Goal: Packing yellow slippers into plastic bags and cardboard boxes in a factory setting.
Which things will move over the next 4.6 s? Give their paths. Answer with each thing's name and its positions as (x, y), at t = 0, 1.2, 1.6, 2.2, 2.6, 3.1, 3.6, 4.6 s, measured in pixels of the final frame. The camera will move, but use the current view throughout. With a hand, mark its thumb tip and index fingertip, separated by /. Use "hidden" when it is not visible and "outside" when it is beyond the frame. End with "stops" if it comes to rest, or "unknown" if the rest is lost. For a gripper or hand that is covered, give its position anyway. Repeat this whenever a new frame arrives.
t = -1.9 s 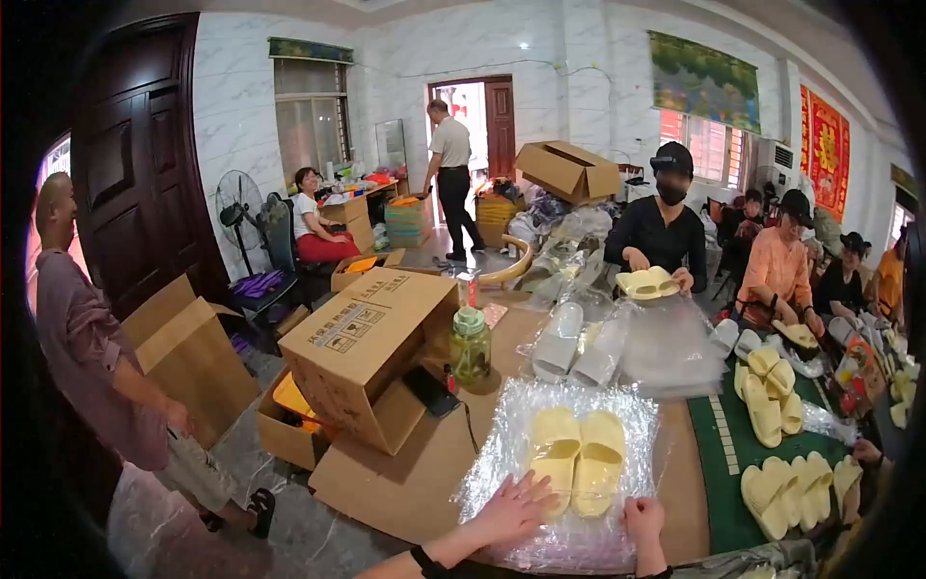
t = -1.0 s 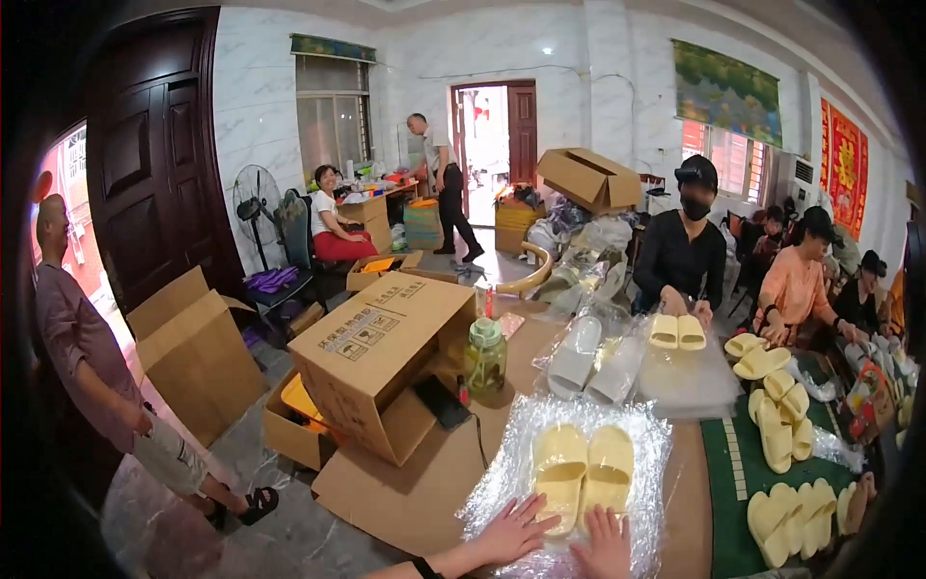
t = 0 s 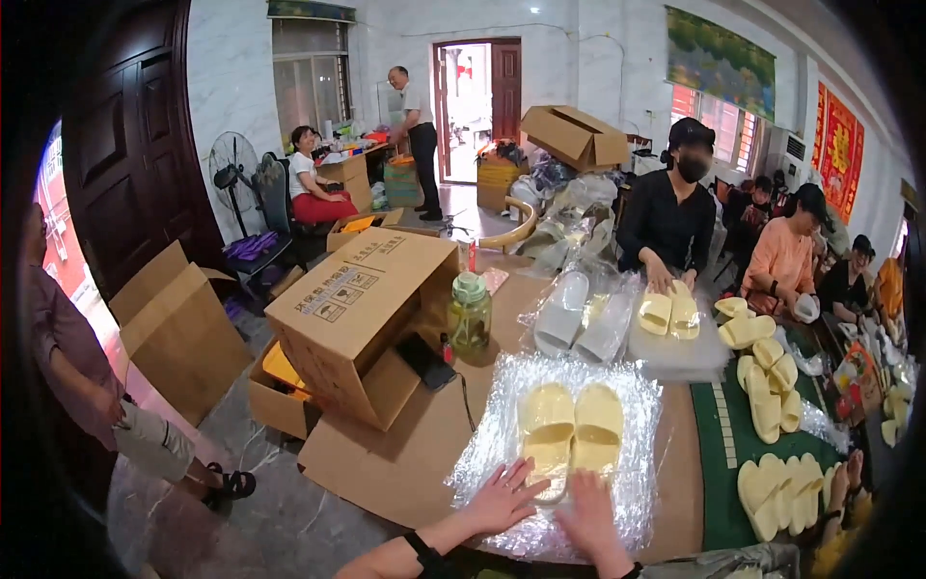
bagged pair of yellow slippers: (572, 439) (568, 432) (567, 435) (593, 433) (680, 470) outside outside outside
left hand: (533, 509)/(546, 480) (531, 507)/(543, 477) (535, 512)/(543, 478) (529, 509)/(521, 468) (516, 505)/(513, 466) unknown
right hand: (553, 512)/(576, 474) (573, 467)/(594, 450) (564, 435)/(585, 437) (594, 428)/(601, 434) (691, 487)/(698, 484) outside outside outside

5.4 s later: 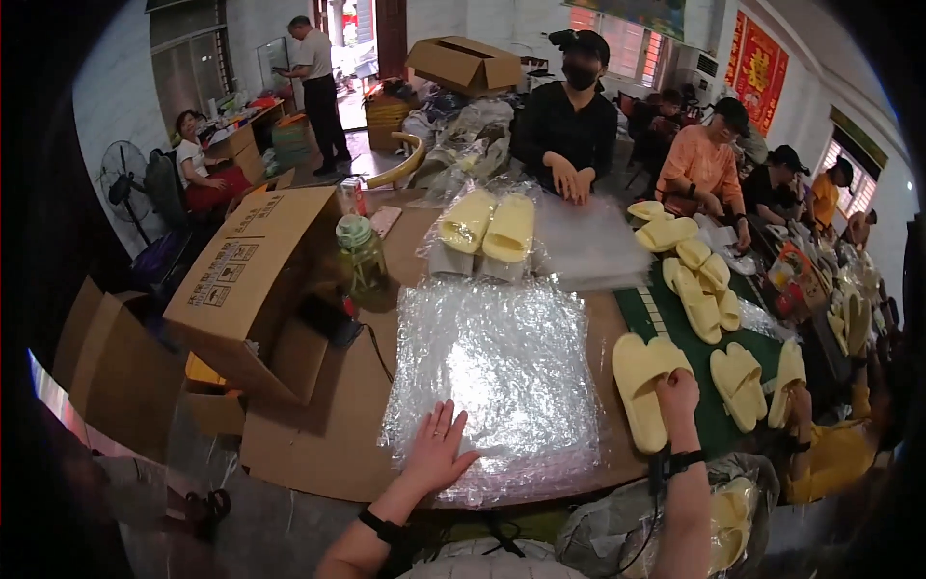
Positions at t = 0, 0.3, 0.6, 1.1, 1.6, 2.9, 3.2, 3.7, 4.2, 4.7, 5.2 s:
pair of yellow slippers: (651, 388) (542, 411) (553, 397) (612, 401) (627, 402) (537, 469) (545, 459) (498, 393) (494, 365) stops
clear plastic bag: hidden hidden hidden hidden hidden (508, 371) (503, 377) (496, 381) (493, 382) (496, 386) (494, 392)
left hand: (478, 454)/(462, 414) (480, 452)/(463, 413) (480, 452)/(461, 412) (478, 450)/(482, 413) (494, 446)/(494, 408) (467, 410)/(469, 400) (495, 434)/(505, 419) (507, 455)/(522, 431) (488, 464)/(493, 428) (427, 465)/(446, 451) (425, 471)/(430, 465)
right hand: (663, 382)/(671, 385) (554, 409)/(561, 398) (552, 390)/(563, 389) (616, 390)/(625, 398) (636, 406)/(641, 407) (523, 470)/(532, 466) (525, 455)/(534, 452) (504, 394)/(511, 393) (495, 379)/(508, 362) (612, 444)/(610, 426) (577, 449)/(569, 441)

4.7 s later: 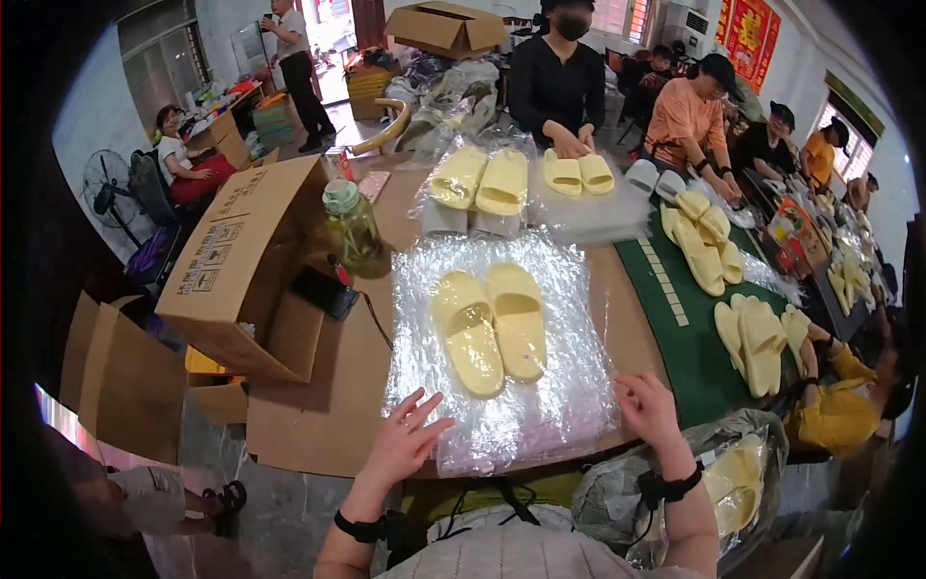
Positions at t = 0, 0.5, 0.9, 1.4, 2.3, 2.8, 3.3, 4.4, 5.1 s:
clear plastic bag: (496, 347) (495, 354) (492, 333) (490, 324) stops
left hand: (432, 437)/(451, 420) (431, 443)/(435, 436) (424, 399)/(424, 400) (473, 404)/(464, 367) (468, 406)/(454, 367) (475, 407)/(462, 371) (478, 407)/(464, 369) (474, 404)/(455, 366) (469, 408)/(438, 365)
right hand: (621, 402)/(617, 384) (585, 409)/(577, 401) (576, 354)/(573, 360) (572, 354)/(580, 341) (555, 368)/(576, 335) (474, 427)/(471, 382) (528, 386)/(542, 349) (481, 333)/(499, 332) (488, 319)/(496, 322)

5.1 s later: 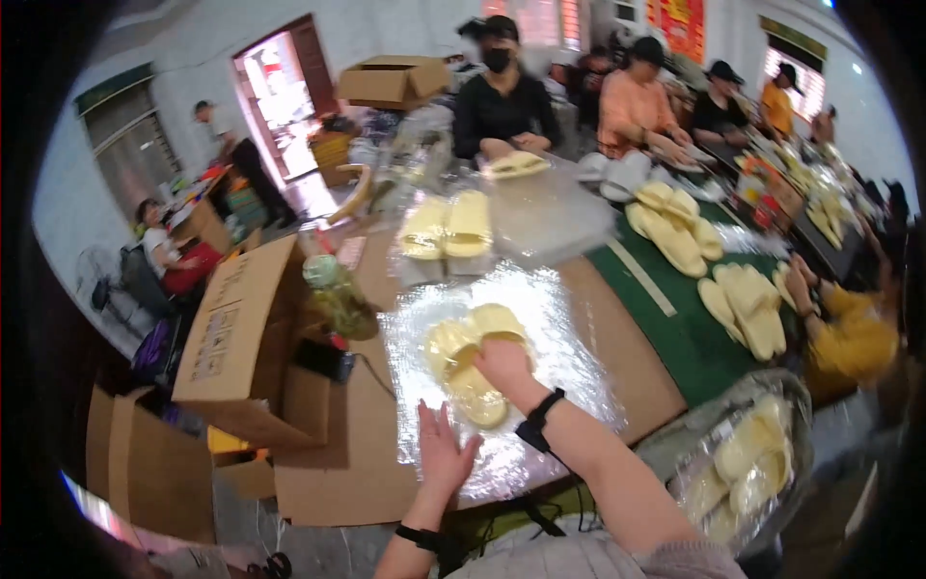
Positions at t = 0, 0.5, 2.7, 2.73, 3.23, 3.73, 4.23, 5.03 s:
pair of yellow slippers: (477, 359) (708, 379) hidden hidden (757, 450) stops
clear plastic bag: (480, 355) (703, 379) hidden hidden (752, 453) stops
pair of yellow slippers: (752, 307) (752, 307) (717, 266) (699, 263) (496, 366) (497, 364) (499, 364) (539, 362)
left hand: (480, 439)/(442, 405) (471, 443)/(453, 411) (480, 444)/(459, 414) (480, 444)/(458, 414) (482, 442)/(460, 412) (473, 457)/(452, 421) (455, 481)/(456, 419) unknown
right hand: (480, 355)/(489, 356) (718, 376)/(719, 370) (738, 268)/(743, 275) (724, 267)/(728, 269) (486, 363)/(502, 351) (500, 396)/(505, 364) (495, 400)/(499, 371) outside

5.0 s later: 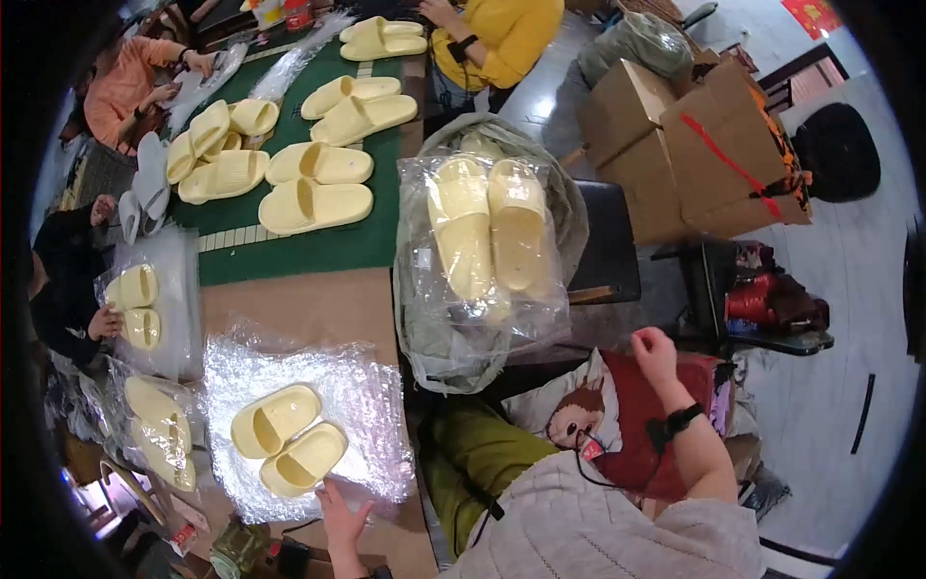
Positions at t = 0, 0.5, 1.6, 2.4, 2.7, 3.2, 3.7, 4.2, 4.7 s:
pair of yellow slippers: (489, 229) (489, 229) (489, 229) (472, 191) (473, 207) (420, 222) (409, 217) (415, 202) (423, 194)
clear plastic bag: (486, 249) (486, 249) (486, 249) (468, 212) (464, 225) (414, 233) (405, 223) (410, 207) (419, 197)
gray-green woven sack: (489, 253) (489, 253) (474, 251) (505, 217) (516, 213) (498, 226) (486, 239) (497, 240) (503, 238)
black padded chair: (602, 239) (602, 239) (602, 239) (602, 239) (602, 239) (602, 239) (587, 236) (613, 264) (614, 309)
red chair with cartoon cushion: (651, 423) (669, 422) (708, 433) stops
right hand: (633, 338)/(634, 337) (688, 376)/(698, 366) (576, 238)/(577, 231) (620, 183)/(621, 186) (558, 248)/(561, 248) (569, 277)/(570, 274) (580, 320)/(579, 319) (628, 352)/(629, 353) (632, 413)/(634, 415)

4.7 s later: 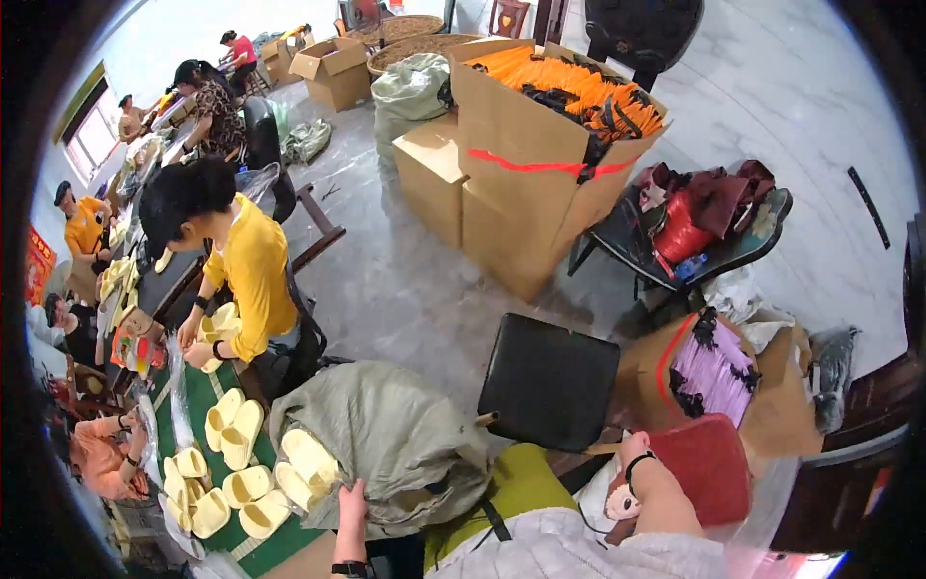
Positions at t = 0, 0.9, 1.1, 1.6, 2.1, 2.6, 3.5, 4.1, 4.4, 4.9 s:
pair of yellow slippers: (307, 469) (320, 476) (335, 479) (332, 487) (339, 480) (396, 445) (363, 449) (349, 405) (388, 305) (385, 200)
clear plastic bag: (307, 472) (326, 481) (342, 483) (340, 490) (345, 483) (396, 448) (372, 462) (359, 414) (390, 313) (386, 202)
gray-green woven sack: (383, 449) (375, 455) (365, 461) (358, 470) (375, 465) (345, 462) (358, 442) (360, 398) (379, 321) (372, 205)
black padded chair: (548, 382) (573, 359) (573, 359) (573, 359) (573, 359) (573, 359) (573, 359) (573, 359) hidden hidden
left hand: (359, 478)/(357, 476) (383, 485)/(381, 489) (382, 510)/(388, 511) (363, 576)/(373, 572) (367, 553)/(343, 569) (403, 442)/(362, 428) (335, 560)/(331, 554) (286, 502)/(296, 514) (289, 391)/(296, 408) (299, 230)/(299, 247)
right hand: (628, 456)/(632, 455) (485, 431)/(474, 409) (434, 480)/(405, 459) (409, 336)/(409, 324) (328, 393)/(322, 389) (280, 341)/(283, 343) (434, 343)/(422, 335) (475, 286)/(483, 295) (501, 254)/(510, 265) (500, 179)/(504, 192)

